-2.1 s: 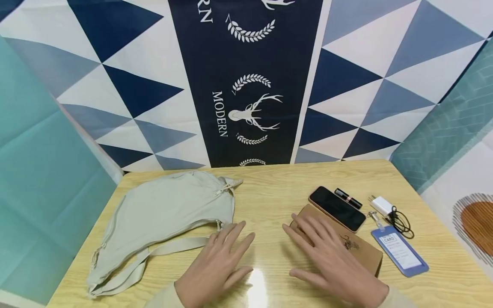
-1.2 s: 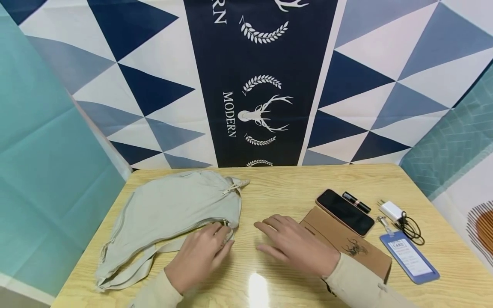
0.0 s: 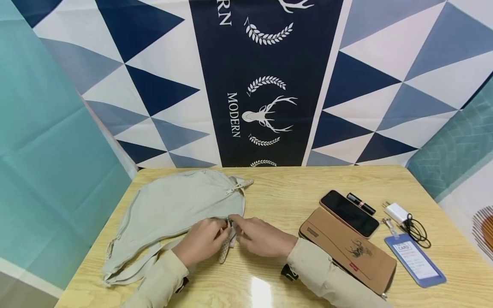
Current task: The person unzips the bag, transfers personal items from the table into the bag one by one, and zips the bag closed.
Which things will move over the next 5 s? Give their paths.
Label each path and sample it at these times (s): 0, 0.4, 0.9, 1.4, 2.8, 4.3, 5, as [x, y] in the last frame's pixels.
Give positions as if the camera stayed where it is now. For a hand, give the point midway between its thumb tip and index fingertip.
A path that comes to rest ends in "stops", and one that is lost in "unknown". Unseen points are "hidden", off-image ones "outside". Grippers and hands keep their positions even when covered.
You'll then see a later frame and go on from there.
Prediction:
light grey shoulder bag: [176, 210] [177, 209] [179, 213] [181, 213] [184, 214] [192, 217] [196, 219]
left hand: [236, 234] [234, 231] [230, 229] [231, 232] [220, 240] [196, 247] [187, 248]
right hand: [240, 226] [238, 228] [244, 228] [245, 229] [248, 238] [265, 246] [268, 247]

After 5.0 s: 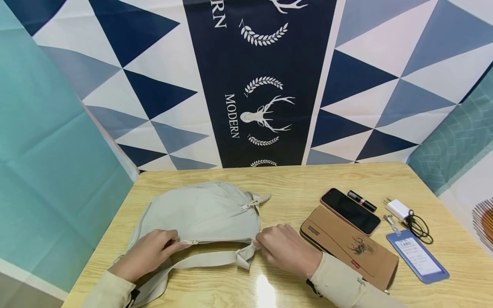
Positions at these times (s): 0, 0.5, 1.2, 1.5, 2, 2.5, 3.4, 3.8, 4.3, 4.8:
light grey shoulder bag: [196, 220] [200, 219] [203, 219] [203, 219] [202, 221] [200, 219] [204, 217] [212, 217] [215, 216] [219, 218]
left hand: [188, 249] [172, 251] [155, 255] [149, 256] [142, 254] [145, 254] [179, 245] [214, 246] [216, 244] [216, 236]
right hand: [269, 247] [273, 242] [279, 242] [282, 243] [281, 246] [265, 243] [260, 240] [273, 235] [277, 235] [271, 233]

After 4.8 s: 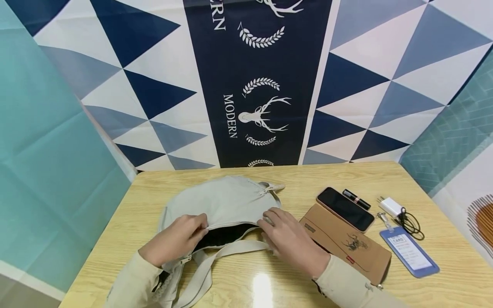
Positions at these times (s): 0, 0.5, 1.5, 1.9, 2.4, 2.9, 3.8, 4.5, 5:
left hand: [214, 233] [216, 225] [210, 220] [202, 198] [197, 187] [203, 195] stops
right hand: [268, 230] [221, 255] [217, 266] [219, 267] [220, 269] [228, 264] [299, 240] [349, 249] [357, 256]

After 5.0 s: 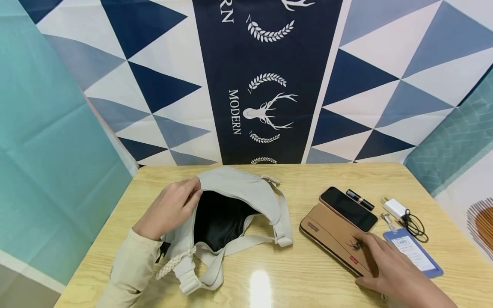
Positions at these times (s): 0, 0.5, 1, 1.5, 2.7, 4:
brown wallet with deer print: [347, 243] [347, 243] [346, 243] [346, 241] [333, 235] [262, 241]
right hand: [361, 257] [365, 257] [367, 256] [369, 250] [362, 251] [295, 249]

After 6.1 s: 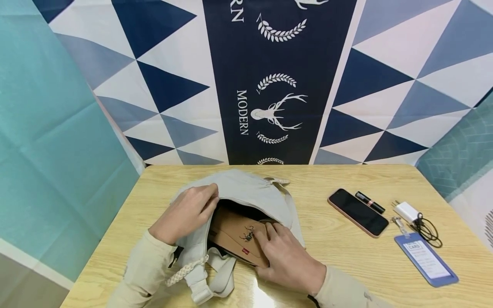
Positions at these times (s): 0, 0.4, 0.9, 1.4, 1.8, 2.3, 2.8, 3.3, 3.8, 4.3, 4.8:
brown wallet with deer print: [240, 236] [242, 236] [240, 225] [241, 232] [236, 231] [238, 225] [238, 225] [237, 222] stops
left hand: [225, 200] [228, 203] stops
right hand: [264, 248] [268, 249] [260, 239] [269, 246] [267, 240] [265, 236] [245, 270] [242, 270] [245, 256] [256, 252] [276, 238]

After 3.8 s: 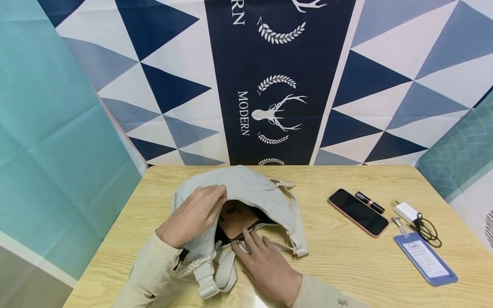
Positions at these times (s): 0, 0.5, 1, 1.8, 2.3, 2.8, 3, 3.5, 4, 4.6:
brown wallet with deer print: [236, 216] [236, 218] [237, 218] [242, 218] [245, 216] [249, 212] [249, 213] [250, 219] stops
left hand: [233, 202] [232, 202] [232, 203] [234, 204] [233, 204] [234, 204] [234, 205] [235, 208] [239, 212] [241, 218]
right hand: [245, 254] [256, 250] [276, 236] [248, 246] [247, 248] [259, 232] [258, 239] [235, 257] [216, 272] [224, 279]

